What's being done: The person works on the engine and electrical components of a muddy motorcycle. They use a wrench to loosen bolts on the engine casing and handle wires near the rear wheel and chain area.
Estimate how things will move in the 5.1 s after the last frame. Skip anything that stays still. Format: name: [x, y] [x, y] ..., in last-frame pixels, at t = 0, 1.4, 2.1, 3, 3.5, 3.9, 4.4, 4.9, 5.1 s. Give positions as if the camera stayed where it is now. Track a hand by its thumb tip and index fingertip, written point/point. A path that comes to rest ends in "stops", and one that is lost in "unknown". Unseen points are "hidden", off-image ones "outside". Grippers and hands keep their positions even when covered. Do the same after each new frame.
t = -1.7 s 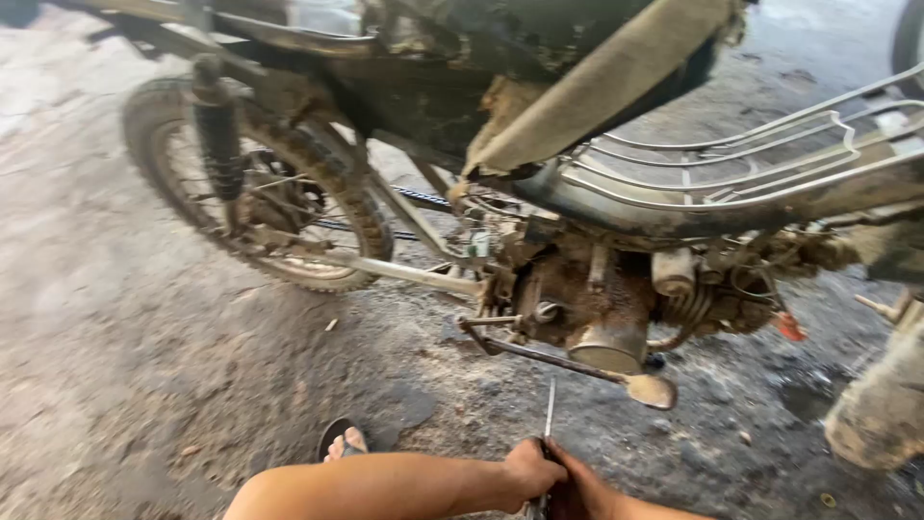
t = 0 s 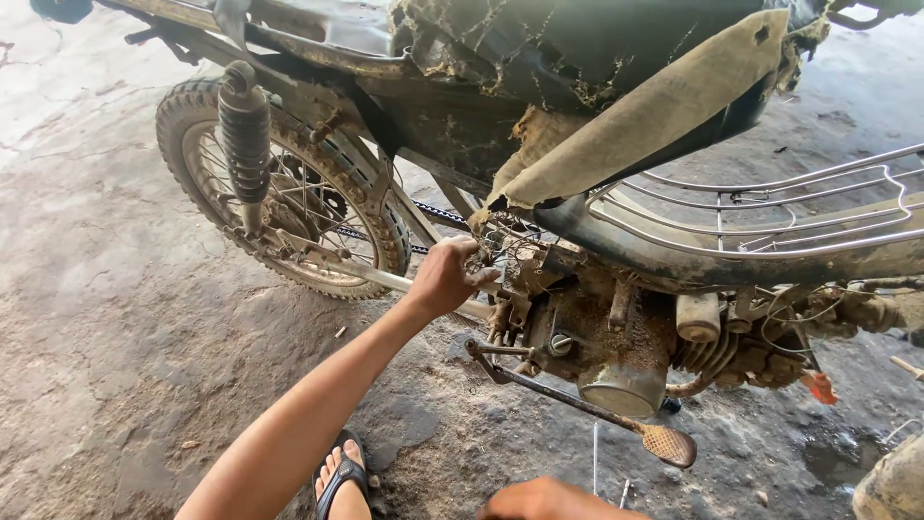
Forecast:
small grey electrical box: [491, 272] [477, 291] [541, 323] [549, 324] [561, 328] [581, 329] [590, 315] [590, 323] [583, 329]
wire bundle with green connector: [502, 260] [490, 265] [551, 316] [558, 305] [564, 305] [574, 300] [573, 287] stops
left hand: [501, 275]/[474, 266] [483, 254]/[490, 267] [522, 331]/[538, 298] [548, 396]/[577, 387] [491, 293]/[518, 271] [468, 279]/[467, 274] [479, 308]/[479, 308] [527, 328]/[524, 316] [524, 301]/[505, 325]
right hand: outside [541, 327]/[553, 277] [548, 338]/[555, 317] [575, 313]/[558, 295] [584, 314]/[573, 296] [598, 296]/[579, 295] [603, 290]/[583, 292] [604, 296]/[582, 296] [588, 312]/[575, 291]

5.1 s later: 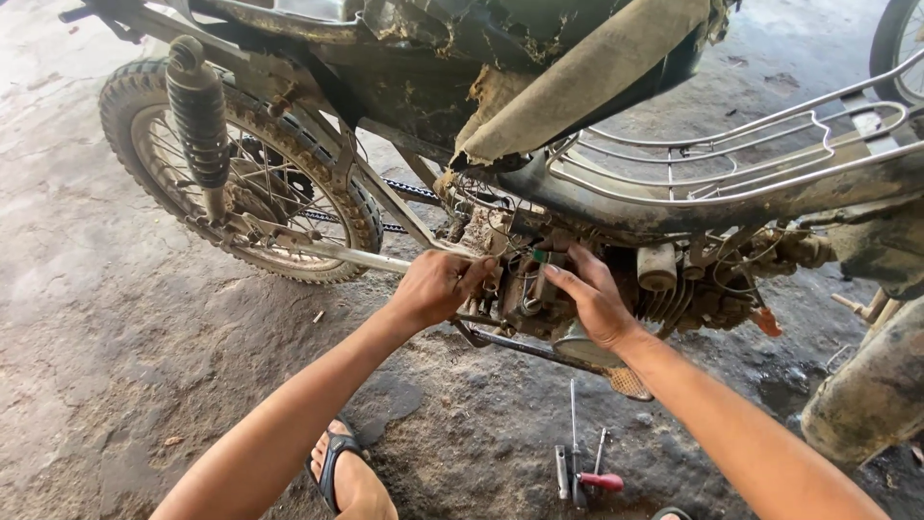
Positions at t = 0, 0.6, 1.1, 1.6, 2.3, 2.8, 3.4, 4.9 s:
small grey electrical box: [547, 285] [482, 295] [472, 279] [446, 228] [448, 216] [458, 228] [471, 244] [485, 278]
wire bundle with green connector: [539, 256] [486, 269] [476, 260] [462, 226] [464, 215] [463, 214] [482, 238] [499, 262]
left hand: [490, 263]/[475, 289] [481, 266]/[483, 261] [466, 259]/[467, 233] [456, 229]/[449, 209] [454, 212]/[457, 203] [455, 212]/[457, 207] [472, 238]/[466, 216] [496, 249]/[502, 261]
right hand: [551, 268]/[538, 250] [496, 318]/[488, 270] [523, 291]/[519, 274] [510, 295]/[508, 249] [528, 269]/[521, 249] [523, 248]/[522, 240] [502, 256]/[499, 242] [517, 254]/[513, 254]

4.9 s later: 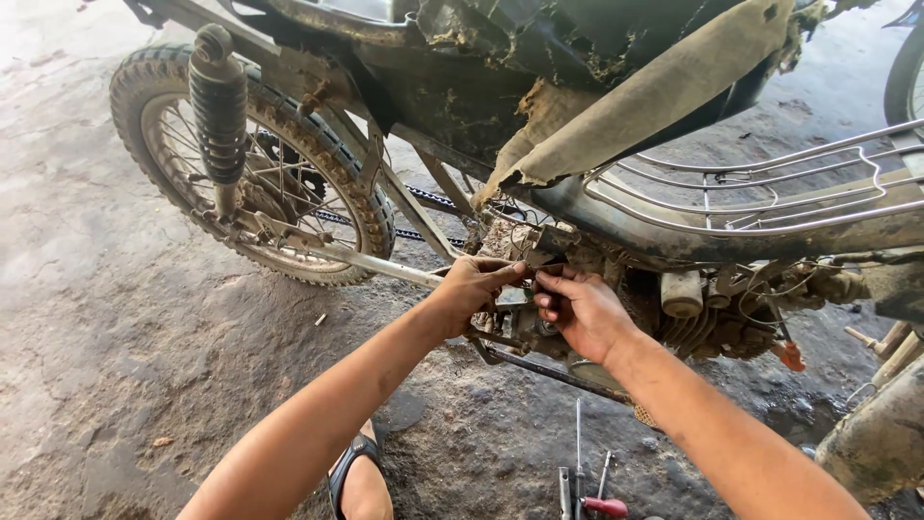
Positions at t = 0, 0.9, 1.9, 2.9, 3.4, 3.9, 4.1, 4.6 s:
left hand: [524, 266]/[527, 279] [516, 270]/[515, 276] [526, 280]/[524, 277] [529, 300]/[528, 292] [523, 297]/[521, 294] [531, 279]/[500, 282] [510, 276]/[499, 275] [508, 275]/[491, 260]
right hand: [545, 273]/[540, 273] [532, 286]/[530, 284] [533, 286]/[522, 283] [529, 267]/[526, 272] [521, 269]/[521, 269] [530, 284]/[519, 267] [528, 284]/[517, 266] [512, 288]/[512, 275]

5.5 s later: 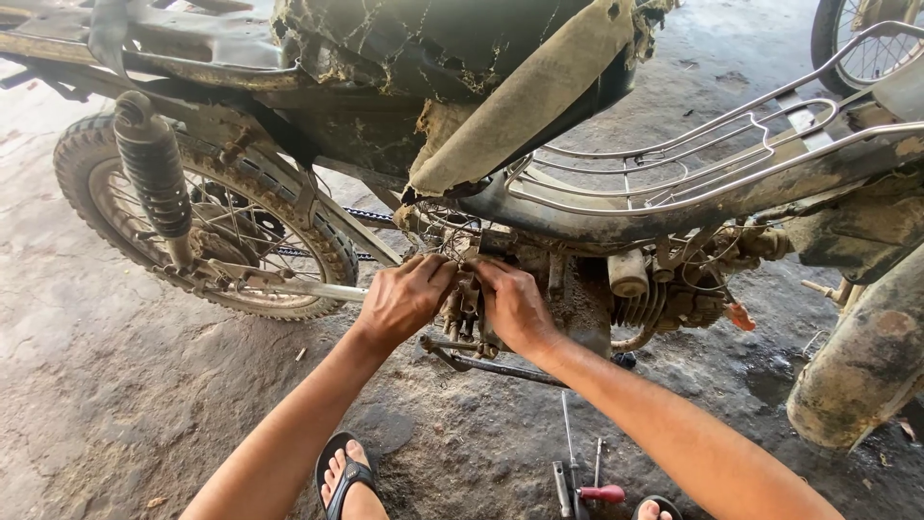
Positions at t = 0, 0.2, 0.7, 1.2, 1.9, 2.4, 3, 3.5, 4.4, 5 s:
wire bundle with green connector: [461, 272] [462, 270] [466, 281] [457, 276] [459, 278] [447, 288] [434, 283] [437, 288] [446, 281] [435, 282]
left hand: [448, 278]/[450, 264] [456, 268]/[440, 269] [475, 269]/[460, 272] [463, 282]/[451, 265] [454, 288]/[461, 269] [462, 247]/[465, 243] [456, 236]/[447, 252] [456, 231]/[456, 225] [451, 234]/[450, 242] [462, 230]/[464, 227]
right hand: [478, 281]/[463, 259] [473, 285]/[460, 278] [469, 293]/[457, 293] [458, 276]/[461, 272] [467, 273]/[463, 279] [477, 292]/[482, 259] [483, 264]/[500, 276] [475, 273]/[485, 293] [457, 270]/[460, 285] [463, 264]/[458, 292]

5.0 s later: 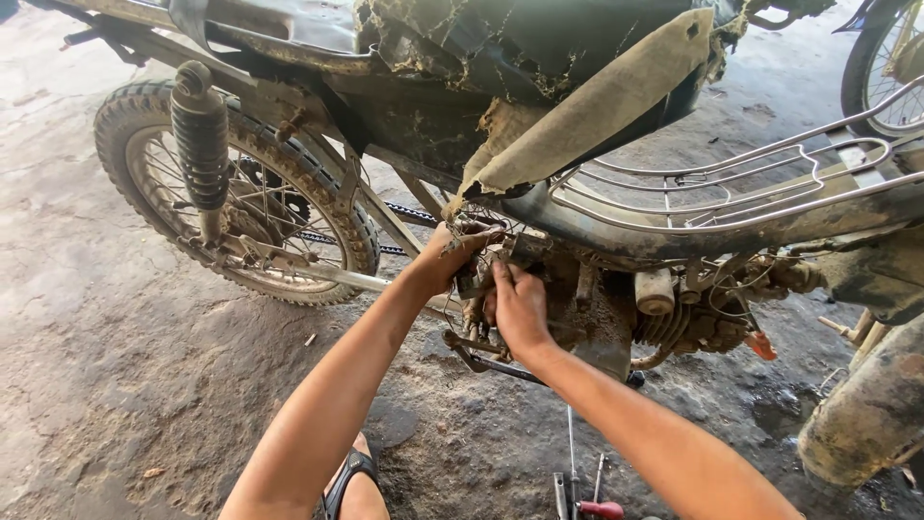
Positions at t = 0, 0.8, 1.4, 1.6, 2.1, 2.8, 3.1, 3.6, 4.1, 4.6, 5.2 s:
wire bundle with green connector: [465, 280] [466, 289] [466, 279] [463, 278] [454, 279] [470, 279] [474, 281] [473, 279] [494, 279] stops
left hand: [498, 231]/[498, 229] [474, 245]/[481, 251] [473, 222]/[472, 216] [481, 228]/[480, 226] [452, 231]/[475, 234] [500, 254]/[487, 242] [496, 250]/[470, 238] [492, 245]/[472, 250] [518, 256]/[513, 254] [508, 242]/[507, 239] [506, 242]/[509, 244]
right hand: [493, 265]/[484, 293] [499, 276]/[495, 272] [502, 283]/[503, 306] [505, 298]/[506, 323] [509, 319]/[514, 331] [501, 310]/[493, 293] [500, 296]/[494, 280] [500, 291]/[489, 281] [506, 296]/[498, 287] [511, 294]/[507, 286] [506, 298]/[495, 286]

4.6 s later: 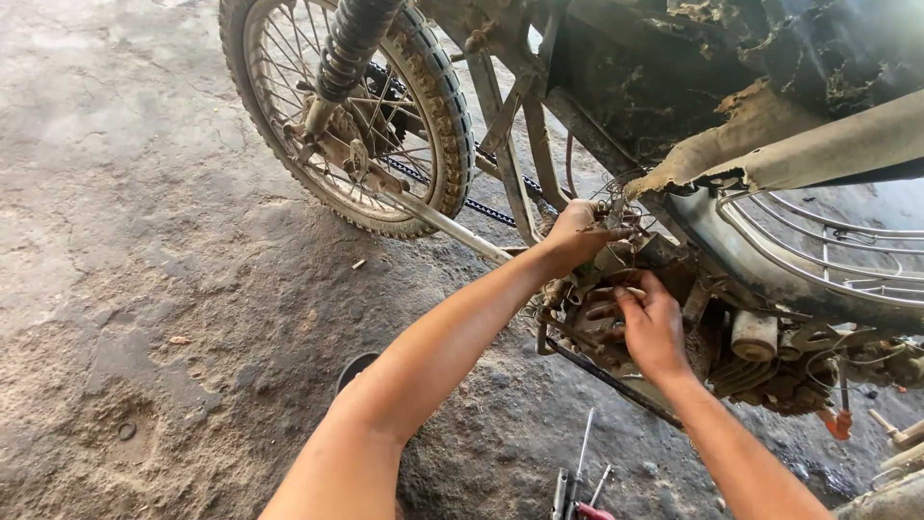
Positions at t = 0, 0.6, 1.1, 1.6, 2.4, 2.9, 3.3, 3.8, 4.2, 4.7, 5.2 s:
wire bundle with green connector: [586, 269] [587, 269] [575, 261] [558, 240] [568, 232] [569, 262] stops
red-handled tool: [593, 511] [593, 511] [593, 511] [593, 511] [593, 511] [593, 511] [595, 514] outside outside outside outside
metal pliers: [560, 494] [560, 494] [560, 494] [560, 494] [560, 494] [560, 494] [560, 494] [560, 494] [574, 503] [611, 486] [806, 461]
long black-handled screwdriver: [579, 469] [579, 469] [579, 469] [579, 469] [579, 469] [579, 469] [579, 469] [579, 469] [579, 469] [579, 469] [599, 477]
left hand: [631, 235]/[629, 231] [622, 234]/[623, 236] [607, 216]/[607, 212] [598, 233]/[573, 223] [598, 227]/[594, 199] [599, 251]/[603, 217] outside [548, 479]/[556, 479] [556, 488]/[587, 490] [591, 483]/[585, 465] [622, 515]/[611, 467]
right hand: [619, 289]/[612, 279] [616, 291]/[605, 275] [608, 289]/[609, 283] [628, 292]/[624, 283] [626, 297]/[636, 279] [789, 398]/[780, 387] outside/[622, 516] [615, 489]/[620, 495] [597, 502]/[610, 504] [623, 501]/[633, 476] [816, 475]/[822, 466]

